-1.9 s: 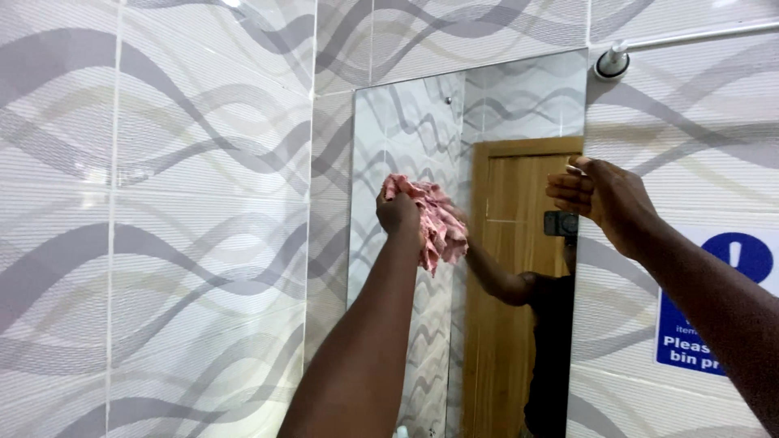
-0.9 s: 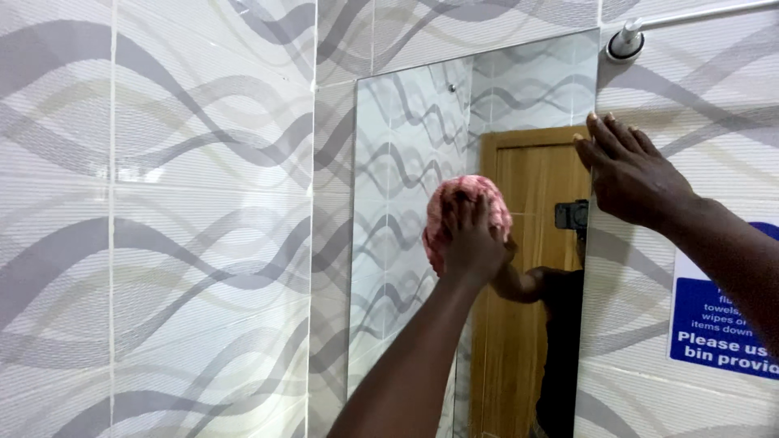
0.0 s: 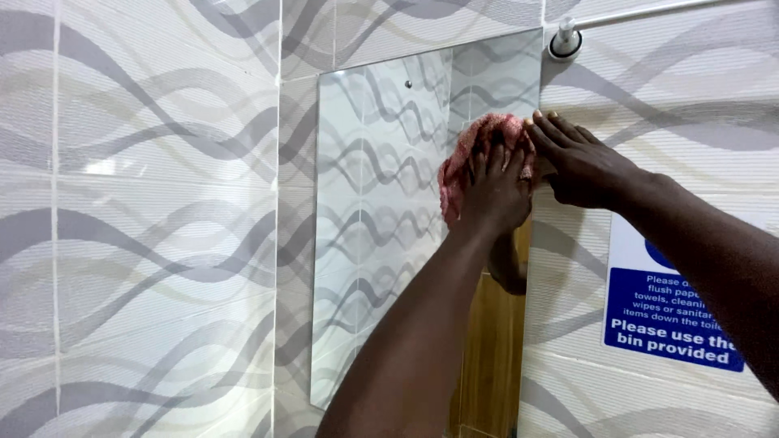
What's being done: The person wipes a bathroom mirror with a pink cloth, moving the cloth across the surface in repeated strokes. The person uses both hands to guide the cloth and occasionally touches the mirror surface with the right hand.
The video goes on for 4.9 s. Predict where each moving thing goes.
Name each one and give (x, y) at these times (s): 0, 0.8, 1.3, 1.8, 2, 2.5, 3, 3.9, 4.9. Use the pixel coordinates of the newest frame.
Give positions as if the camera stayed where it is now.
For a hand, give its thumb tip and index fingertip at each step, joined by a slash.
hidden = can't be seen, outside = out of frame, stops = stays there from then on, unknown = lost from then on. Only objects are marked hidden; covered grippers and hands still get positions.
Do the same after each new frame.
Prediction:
pink cloth: (486, 164) (452, 263) (495, 276) (463, 275) (420, 238) (383, 231) (342, 245) (379, 207) (352, 189)
left hand: (528, 181)/(521, 146) (483, 264)/(474, 230) (524, 299)/(529, 260) (485, 295)/(478, 258) (448, 240)/(430, 210) (407, 220)/(384, 198) (366, 225)/(341, 214) (407, 207)/(388, 180) (382, 180)/(363, 155)
right hand: (546, 181)/(525, 120) (536, 214)/(524, 126) (530, 211)/(522, 128) (529, 213)/(520, 128) (527, 213)/(519, 131) (525, 214)/(517, 129) (526, 215)/(514, 132) (527, 215)/(515, 131) (492, 175)/(513, 119)

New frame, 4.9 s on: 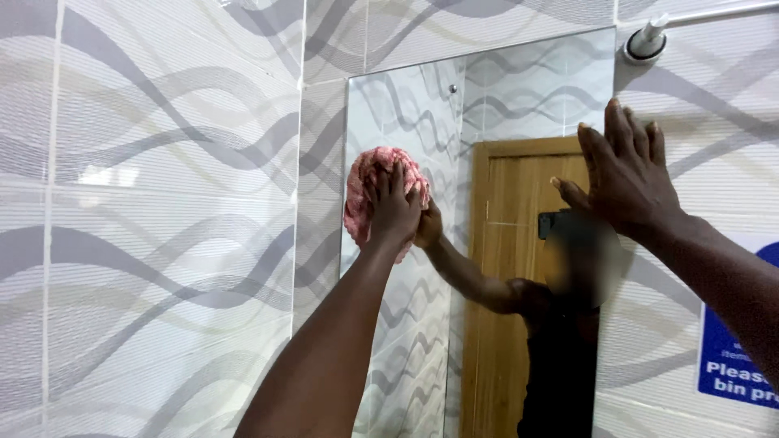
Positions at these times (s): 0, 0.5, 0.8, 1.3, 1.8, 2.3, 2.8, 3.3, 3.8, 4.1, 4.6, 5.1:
pink cloth: (385, 198) (381, 186) (374, 180) (361, 159) (356, 135) (356, 119) (357, 102) (393, 95) (445, 106) (471, 107) (499, 86) (472, 118)
left hand: (419, 189)/(397, 161) (415, 168)/(389, 144) (409, 162)/(384, 139) (397, 140)/(370, 116) (391, 116)/(365, 92) (392, 104)/(368, 76) (400, 90)/(373, 63) (443, 86)/(421, 55) (493, 111)/(478, 70) (520, 116)/(508, 72) (549, 99)/(544, 54) (517, 132)/(510, 97)
right hand: (558, 186)/(585, 124) (555, 168)/(587, 108) (553, 168)/(585, 109) (548, 172)/(580, 108) (548, 171)/(580, 111) (549, 174)/(578, 115) (547, 172)/(577, 115) (548, 172)/(577, 117) (543, 171)/(574, 115) (545, 169)/(575, 113) (562, 166)/(585, 104) (568, 161)/(587, 104)

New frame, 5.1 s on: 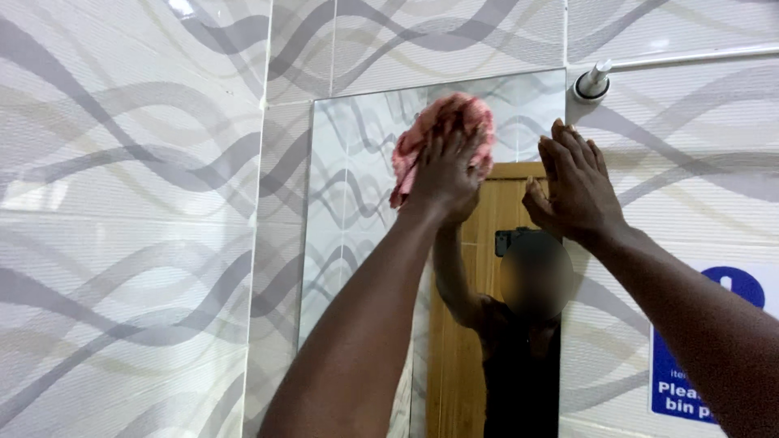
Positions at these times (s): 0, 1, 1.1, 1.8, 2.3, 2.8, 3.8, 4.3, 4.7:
pink cloth: (444, 145) (482, 189) (473, 181) (500, 178) (505, 229) (477, 251) (464, 266) (502, 292) (465, 318)
left hand: (486, 159)/(479, 127) (517, 205)/(521, 165) (517, 184)/(506, 146) (559, 201)/(533, 153) (538, 254)/(535, 211) (519, 269)/(511, 226) (506, 270)/(486, 228) (533, 325)/(542, 275) (503, 347)/(502, 307)
right hand: (533, 188)/(548, 137) (551, 181)/(547, 128) (555, 174)/(555, 127) (546, 174)/(551, 128) (549, 188)/(550, 146) (540, 205)/(546, 145) (530, 205)/(539, 148) (528, 224)/(537, 171) (529, 239)/(535, 189)

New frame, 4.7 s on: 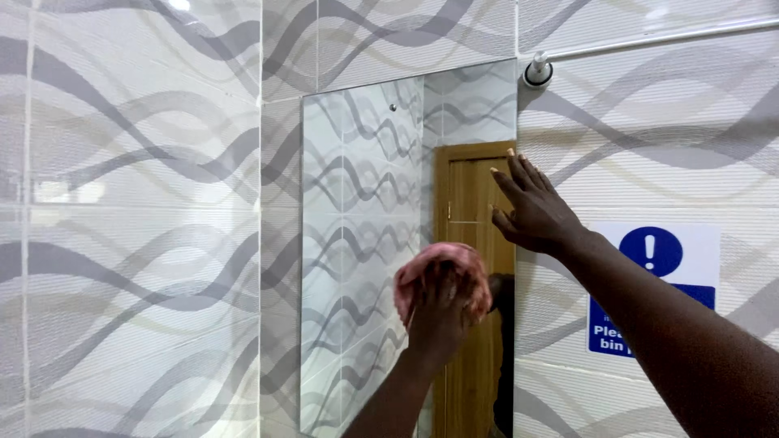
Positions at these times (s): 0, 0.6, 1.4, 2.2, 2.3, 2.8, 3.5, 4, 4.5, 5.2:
pink cloth: (442, 283) (425, 270) (367, 242) (320, 274) (324, 283) (411, 298) (488, 309) (481, 210) (471, 217) (486, 205)
left hand: (475, 306)/(472, 272) (450, 288)/(448, 254) (389, 237)/(374, 213) (339, 250)/(312, 237) (340, 259)/(313, 249) (446, 288)/(425, 261) (520, 330)/(523, 293) (531, 232)/(511, 188) (508, 235)/(504, 203) (499, 212)/(474, 180)
right hand: (493, 212)/(498, 168) (484, 210)/(496, 163) (479, 213)/(490, 162) (475, 219)/(485, 165) (477, 220)/(486, 166) (477, 217)/(491, 165) (487, 209)/(498, 165) (517, 197)/(517, 161) (509, 231)/(495, 189) (496, 223)/(488, 183)

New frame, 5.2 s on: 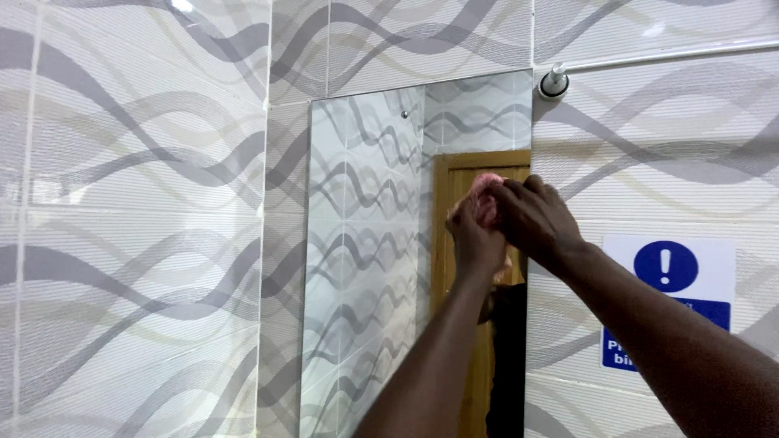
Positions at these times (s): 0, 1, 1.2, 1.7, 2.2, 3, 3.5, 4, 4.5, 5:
pink cloth: (487, 211) (478, 202) (485, 181) (481, 180) (479, 159) (490, 115) (488, 104) (480, 106) (469, 125) (473, 155)
left hand: (500, 218)/(476, 185) (468, 228)/(425, 199) (482, 239)/(425, 206) (486, 250)/(426, 206) stops
right hand: (497, 229)/(489, 188) (478, 228)/(471, 182) (481, 203)/(472, 155) (471, 209)/(465, 164) (472, 187)/(456, 146) (471, 141)/(483, 93) (468, 136)/(480, 85) (463, 138)/(468, 86) (462, 168)/(458, 115) (461, 185)/(459, 137)

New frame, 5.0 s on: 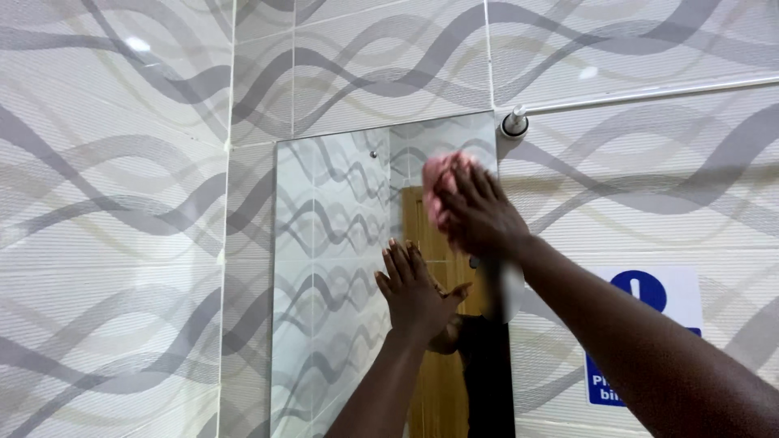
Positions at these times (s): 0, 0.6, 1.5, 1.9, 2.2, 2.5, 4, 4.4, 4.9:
pink cloth: (450, 193) (451, 202) (483, 268) (449, 265) (421, 277) (407, 283) (368, 268) (374, 291) (369, 292)
left hand: (472, 288)/(407, 244) (488, 259)/(463, 197) (502, 297)/(475, 257) (473, 295)/(452, 259) (444, 299)/(433, 267) (423, 311)/(410, 281) (388, 292)/(382, 261) (387, 299)/(373, 295) (369, 272)/(340, 256)
right hand: (440, 224)/(436, 176) (482, 244)/(469, 185) (514, 227)/(481, 200) (504, 228)/(480, 196) (489, 239)/(476, 194) (473, 238)/(465, 195) (461, 240)/(462, 195) (460, 243)/(462, 198) (460, 246)/(463, 196)

